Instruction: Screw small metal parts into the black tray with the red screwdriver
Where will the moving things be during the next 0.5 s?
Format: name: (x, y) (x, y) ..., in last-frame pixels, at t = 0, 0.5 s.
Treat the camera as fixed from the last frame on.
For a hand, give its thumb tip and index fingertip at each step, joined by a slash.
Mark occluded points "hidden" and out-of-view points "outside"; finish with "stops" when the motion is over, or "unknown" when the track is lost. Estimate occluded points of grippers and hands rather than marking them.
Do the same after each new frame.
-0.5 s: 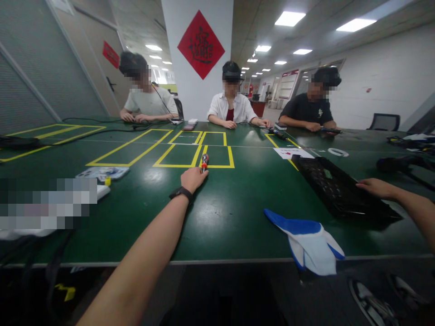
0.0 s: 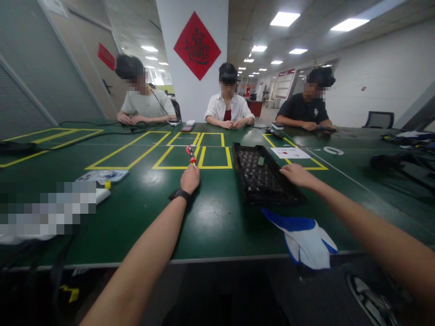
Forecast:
red-handled screwdriver: (192, 158) (223, 142)
black tray: (262, 174) (229, 184)
left hand: (197, 168)/(196, 171) (220, 165)/(215, 163)
right hand: (280, 171)/(284, 179) (235, 167)/(239, 162)

